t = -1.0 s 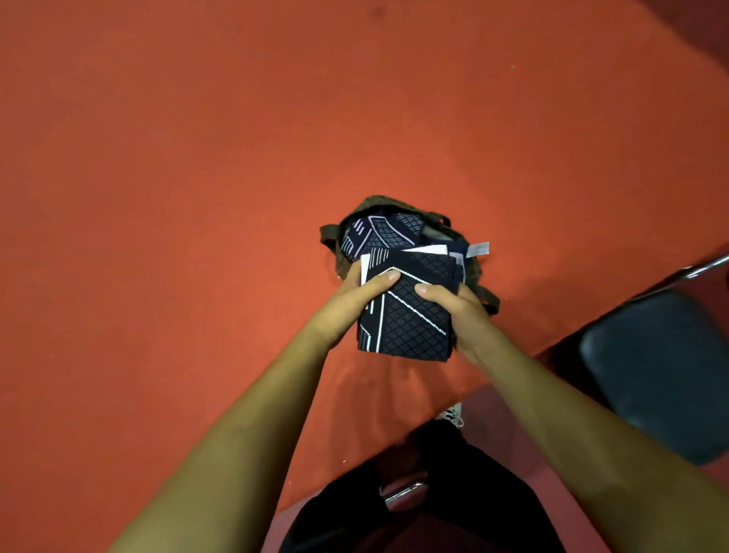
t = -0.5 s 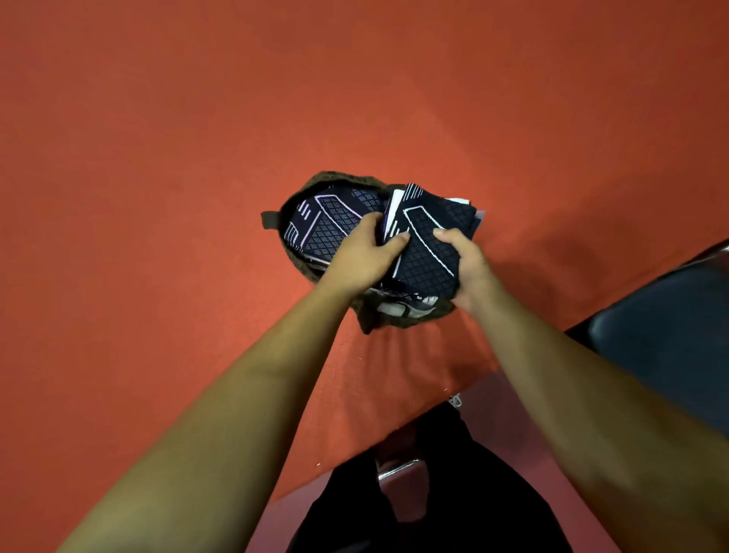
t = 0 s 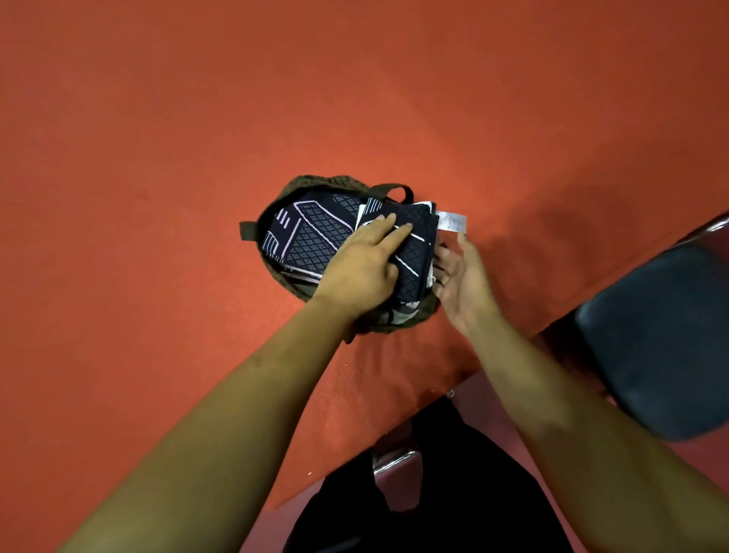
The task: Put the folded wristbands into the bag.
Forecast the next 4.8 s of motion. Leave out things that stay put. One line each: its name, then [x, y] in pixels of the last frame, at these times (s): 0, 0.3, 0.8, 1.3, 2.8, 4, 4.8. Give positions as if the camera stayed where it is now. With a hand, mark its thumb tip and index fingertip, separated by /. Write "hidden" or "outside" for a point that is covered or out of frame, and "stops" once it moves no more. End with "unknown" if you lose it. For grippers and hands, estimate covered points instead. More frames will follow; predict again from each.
folded black wristband with white lines: [400, 249] [407, 236] [405, 235] [399, 237] [402, 266] [390, 272] [400, 337]
leopard-print tote bag: [345, 253] [353, 252] [365, 247] [357, 252] [371, 265] [340, 323] [342, 377]
left hand: [387, 264]/[403, 223] [433, 280]/[442, 232] [442, 277]/[430, 247] [434, 273]/[433, 234] [403, 270]/[404, 240] [197, 280]/[200, 296] [258, 399]/[240, 382]
right hand: [452, 239]/[423, 246] [424, 283]/[431, 274] [456, 275]/[464, 292] [422, 283]/[437, 295] [467, 254]/[461, 254] [497, 231]/[498, 248] [417, 384]/[435, 355]

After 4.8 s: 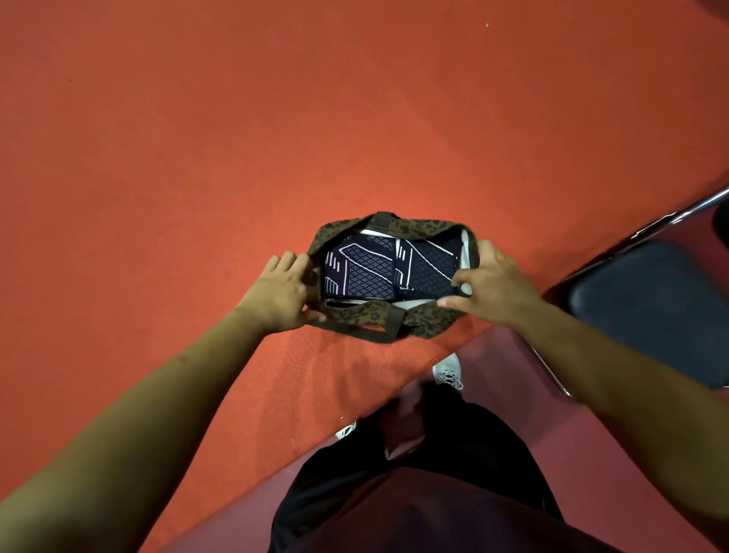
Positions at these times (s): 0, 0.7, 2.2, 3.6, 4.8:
folded black wristband with white lines: [428, 267] [438, 261] [456, 244] outside outside
leopard-print tote bag: [391, 277] [401, 275] [418, 266] outside outside
left hand: [316, 317]/[301, 306] [311, 280]/[302, 278] [307, 235]/[309, 245] outside outside
right hand: [441, 301]/[454, 286] [475, 297]/[473, 297] [517, 237]/[520, 255] outside outside

